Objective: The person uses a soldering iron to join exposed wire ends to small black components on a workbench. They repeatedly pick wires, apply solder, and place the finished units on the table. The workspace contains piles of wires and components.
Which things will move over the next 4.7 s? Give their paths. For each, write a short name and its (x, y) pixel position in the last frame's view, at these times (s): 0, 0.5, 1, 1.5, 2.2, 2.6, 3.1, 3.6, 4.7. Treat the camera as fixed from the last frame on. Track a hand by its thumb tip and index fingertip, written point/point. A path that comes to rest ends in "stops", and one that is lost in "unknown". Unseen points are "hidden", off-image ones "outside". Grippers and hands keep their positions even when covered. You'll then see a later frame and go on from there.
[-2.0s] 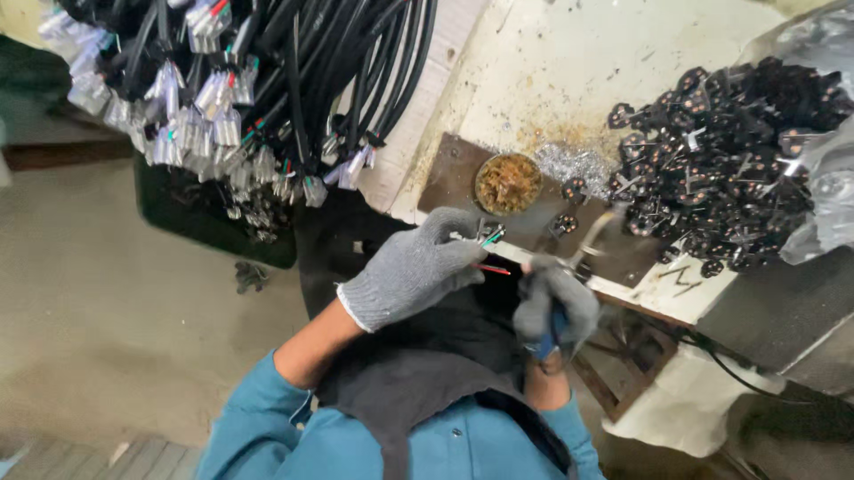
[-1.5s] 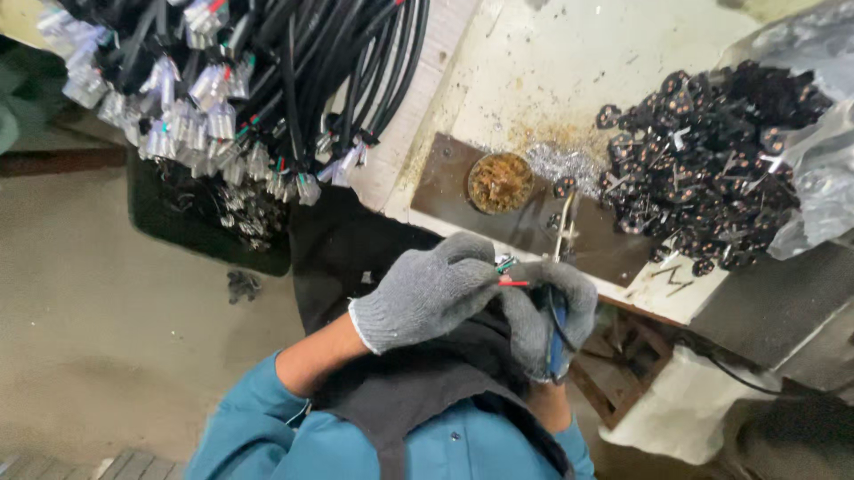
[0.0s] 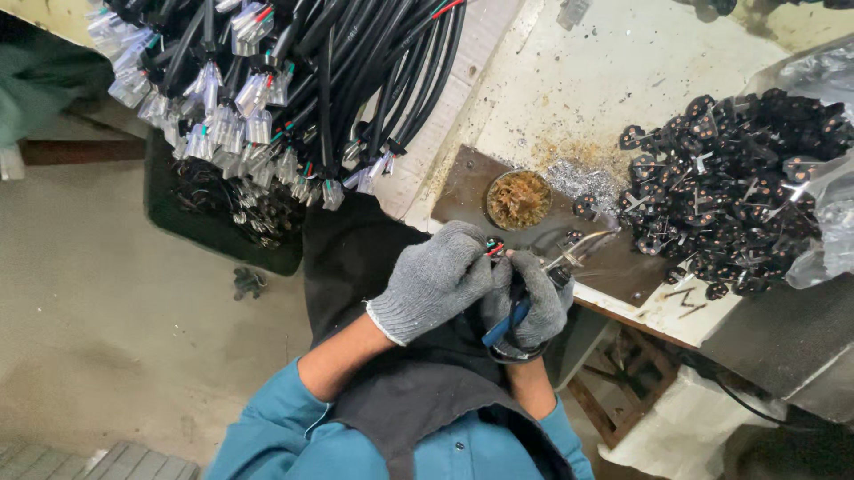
blue-handled soldering iron: (536, 291) (582, 326) (539, 326) (550, 325) (570, 323) (552, 327) (551, 327) (618, 334) (623, 297)
right hand: (508, 260)/(515, 256) (565, 314)/(563, 289) (525, 318)/(533, 299) (531, 308)/(533, 299) (562, 310)/(559, 287) (542, 317)/(543, 294) (543, 303)/(540, 289) (609, 325)/(599, 308) (611, 247)/(626, 247)

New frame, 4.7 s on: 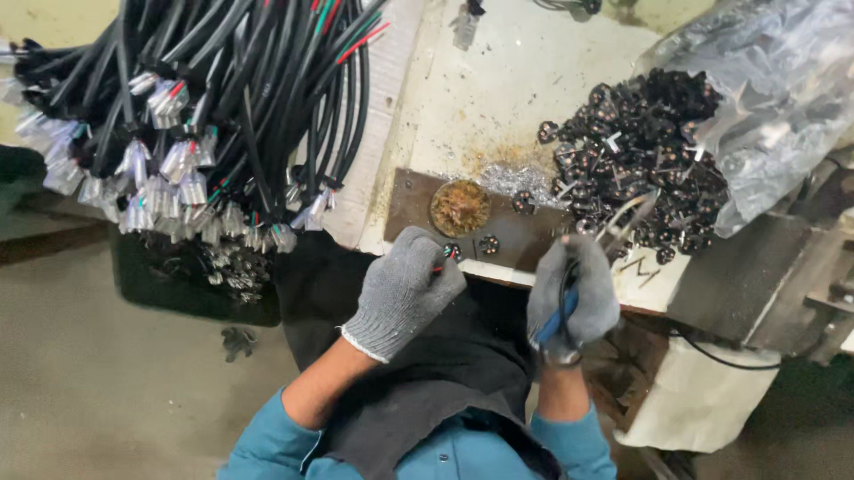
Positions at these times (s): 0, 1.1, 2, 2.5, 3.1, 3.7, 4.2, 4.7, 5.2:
blue-handled soldering iron: (578, 277) (513, 283) (515, 267) (528, 247) (543, 279) (536, 272) (537, 273) (545, 280) (620, 290)
black cable with red and green wires and round component: (444, 259) (444, 258) (391, 294) hidden hidden hidden hidden hidden hidden
black cable with red and green wires: hidden hidden hidden hidden hidden (361, 54) (603, 370) (585, 367) (472, 299)
small round black component: hidden (511, 247) (516, 241) (524, 232) hidden hidden hidden (523, 228) (523, 228)
left hand: (453, 271)/(435, 265) (454, 267)/(434, 263) (399, 309)/(415, 282) unknown
right hand: (557, 234)/(569, 230) (507, 267)/(514, 245) (500, 245)/(513, 240) (507, 242)/(521, 236) (533, 273)/(541, 262) (516, 259)/(528, 229) (515, 261)/(530, 233) (526, 267)/(549, 248) (553, 283)/(565, 272)

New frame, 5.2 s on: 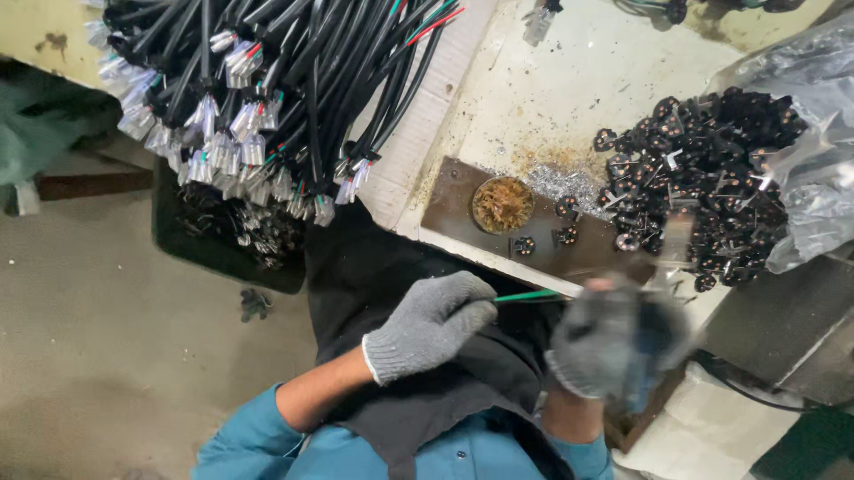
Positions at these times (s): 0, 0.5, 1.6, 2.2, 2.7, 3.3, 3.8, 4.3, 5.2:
blue-handled soldering iron: (654, 313) (643, 299) (571, 305) (559, 299) (565, 286) (561, 297) (573, 327) (545, 335) (567, 326)
black cable with red and green wires: (502, 299) (504, 291) (490, 302) (501, 298) (472, 242) (472, 256) (489, 262) (488, 263) (482, 275)
small round black component: (523, 247) (523, 247) (523, 247) (523, 247) (524, 250) (499, 248) stops
left hand: (482, 318)/(484, 310) (495, 300)/(496, 297) (499, 321)/(480, 313) (497, 308)/(493, 298) (470, 251)/(465, 241) (474, 264)/(469, 252) (496, 272)/(486, 257) (492, 272)/(485, 262) (500, 278)/(483, 266)
right hand: (584, 295)/(597, 286) (561, 295)/(621, 277) (517, 302)/(574, 275) (519, 295)/(576, 270) (532, 272)/(546, 264) (568, 284)/(565, 263) (545, 316)/(547, 296) (536, 316)/(539, 305) (554, 315)/(555, 297)

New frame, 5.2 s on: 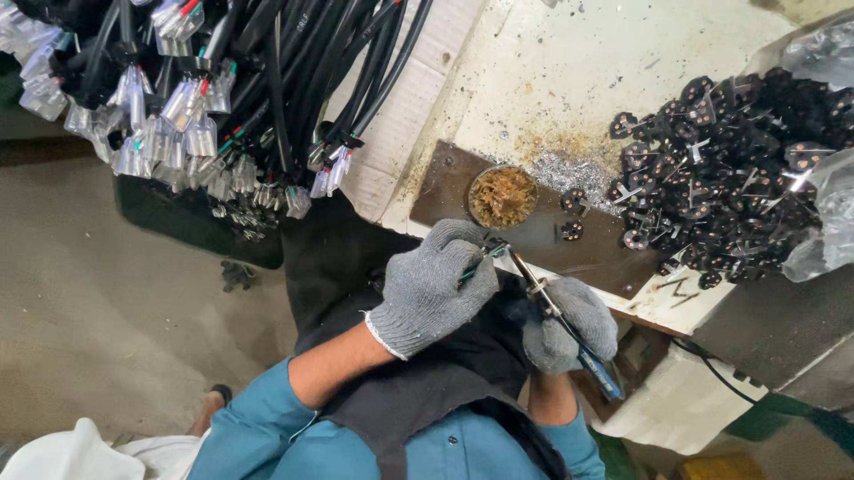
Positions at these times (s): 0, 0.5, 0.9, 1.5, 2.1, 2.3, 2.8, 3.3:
blue-handled soldering iron: (563, 320) (542, 328) (563, 311) (639, 331) (579, 308) (520, 319) (557, 307) (583, 296)
black cable with red and green wires: (475, 267) (472, 268) (475, 264) (473, 265) (463, 261) (473, 267) (492, 287) (482, 250)
small round black component: (495, 247) (493, 246) (495, 245) (497, 246) (490, 247) (494, 252) (501, 283) (487, 261)
left hand: (494, 271)/(477, 257) (492, 266)/(476, 257) (491, 268)/(475, 259) (495, 261)/(477, 256) (474, 270)/(462, 249) (473, 302)/(477, 279) (490, 307)/(485, 296) (481, 261)/(476, 247)
right hand: (550, 309)/(551, 289) (536, 305)/(537, 288) (545, 299)/(541, 286) (604, 302)/(620, 284) (547, 293)/(558, 281) (495, 309)/(516, 305) (502, 296)/(552, 287) (537, 259)/(580, 270)

